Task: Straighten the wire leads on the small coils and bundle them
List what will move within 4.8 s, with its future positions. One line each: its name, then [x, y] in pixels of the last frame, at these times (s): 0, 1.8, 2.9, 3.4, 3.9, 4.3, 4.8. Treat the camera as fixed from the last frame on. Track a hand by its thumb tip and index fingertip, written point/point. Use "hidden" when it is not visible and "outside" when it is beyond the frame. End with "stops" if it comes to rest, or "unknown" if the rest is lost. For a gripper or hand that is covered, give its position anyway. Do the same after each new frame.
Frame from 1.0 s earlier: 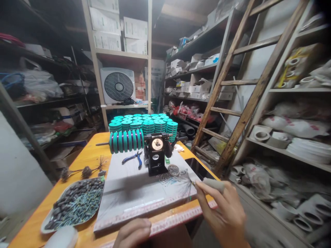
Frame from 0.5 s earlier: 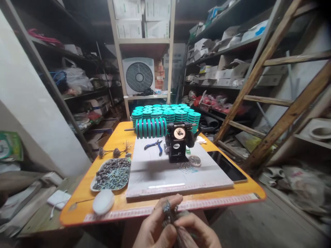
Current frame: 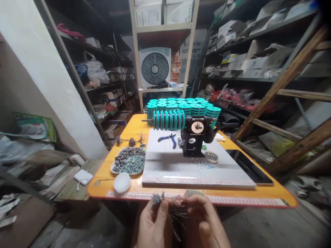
bundle of small blue-grey coils with wire leads: [158, 200] [123, 215] [118, 234] [103, 222] [114, 212] [136, 201] [126, 204]
left hand: [172, 198]/[174, 202] [135, 212]/[135, 220] [119, 238]/[125, 239] [103, 227]/[110, 216] [118, 215]/[124, 219] [142, 202]/[142, 196] [128, 207]/[133, 219]
right hand: [197, 226]/[184, 196] [179, 230]/[173, 226] [128, 175]/[127, 180] [132, 177]/[132, 181] [144, 196]/[140, 200] [145, 201]/[139, 203] [152, 201]/[146, 200]

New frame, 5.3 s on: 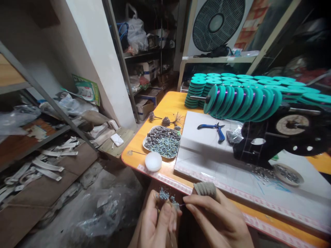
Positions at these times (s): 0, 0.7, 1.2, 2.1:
left hand: [166, 200]/[170, 208] [167, 204]/[169, 211] [168, 204]/[170, 213] [170, 204]/[173, 217]
right hand: [192, 202]/[185, 200] [192, 206]/[185, 203] [193, 208]/[185, 206] [188, 205]/[186, 216]

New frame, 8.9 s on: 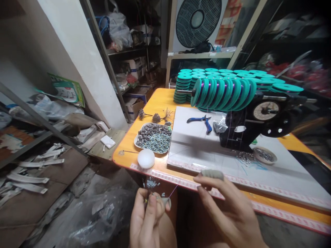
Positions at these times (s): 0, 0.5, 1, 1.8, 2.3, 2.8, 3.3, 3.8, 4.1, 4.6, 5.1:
bundle of small blue-grey coils with wire leads: [151, 185] [149, 182] [152, 184] [155, 184] [162, 187] [147, 189] [98, 205] [147, 189] [148, 189] [153, 192] [154, 188]
left hand: [153, 193]/[154, 204] [148, 188]/[153, 210] [154, 189]/[156, 214] [156, 191]/[158, 214] [166, 195]/[168, 198] unknown
right hand: [202, 187]/[196, 181] [179, 193]/[172, 192] [184, 191]/[174, 186] [180, 194]/[170, 191] [174, 203]/[166, 199] [175, 208]/[174, 218] [187, 195]/[189, 207] [176, 196]/[168, 198] [179, 195]/[174, 199] [171, 201]/[164, 201] [173, 200]/[167, 201]

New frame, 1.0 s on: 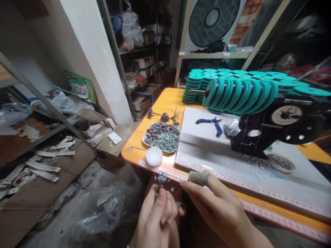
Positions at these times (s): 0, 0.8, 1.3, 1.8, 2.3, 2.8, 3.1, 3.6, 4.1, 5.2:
bundle of small blue-grey coils with wire leads: [161, 180] [164, 181] [172, 184] [156, 185] [111, 195] [157, 184] [158, 185] [162, 188] [163, 185] [157, 183]
left hand: [164, 186]/[164, 210] [166, 187]/[166, 210] [176, 192]/[177, 195] unknown
right hand: [193, 190]/[183, 184] [190, 194]/[179, 189] [183, 201]/[175, 197] [185, 206]/[183, 216] [197, 195]/[199, 206] [186, 195]/[178, 196] [189, 194]/[184, 197] [181, 198]/[174, 198] [182, 198]/[176, 198] [184, 206]/[177, 185]

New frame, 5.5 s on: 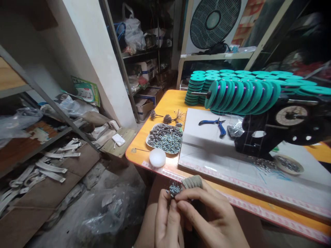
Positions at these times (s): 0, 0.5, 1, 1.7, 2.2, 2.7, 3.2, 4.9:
bundle of small blue-grey coils with wire leads: [174, 189] [181, 205] [175, 195] [169, 196] [172, 196] [175, 198] [170, 193] [172, 203]
right hand: [182, 201]/[176, 203] [185, 213]/[183, 222] [188, 203]/[182, 209] [199, 205]/[191, 202] [194, 208]/[190, 208] [197, 210]/[196, 214] [199, 203]/[194, 202] [194, 205]/[192, 210]

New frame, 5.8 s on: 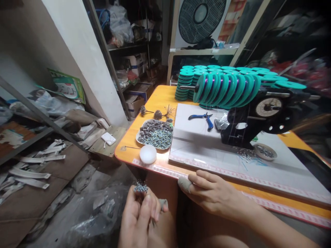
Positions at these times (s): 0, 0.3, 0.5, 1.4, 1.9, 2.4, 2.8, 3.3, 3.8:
bundle of small blue-grey coils with wire leads: [141, 189] [140, 185] [139, 183] [159, 193] [158, 193] [158, 199] [152, 208] [151, 197] [122, 213]
right hand: [194, 193]/[182, 189] [184, 215]/[183, 218] [180, 216]/[175, 222] [185, 189]/[180, 192] [176, 202]/[168, 203] [178, 200]/[168, 202] [179, 204]/[169, 203] [170, 208]/[166, 200] [170, 224]/[181, 241]

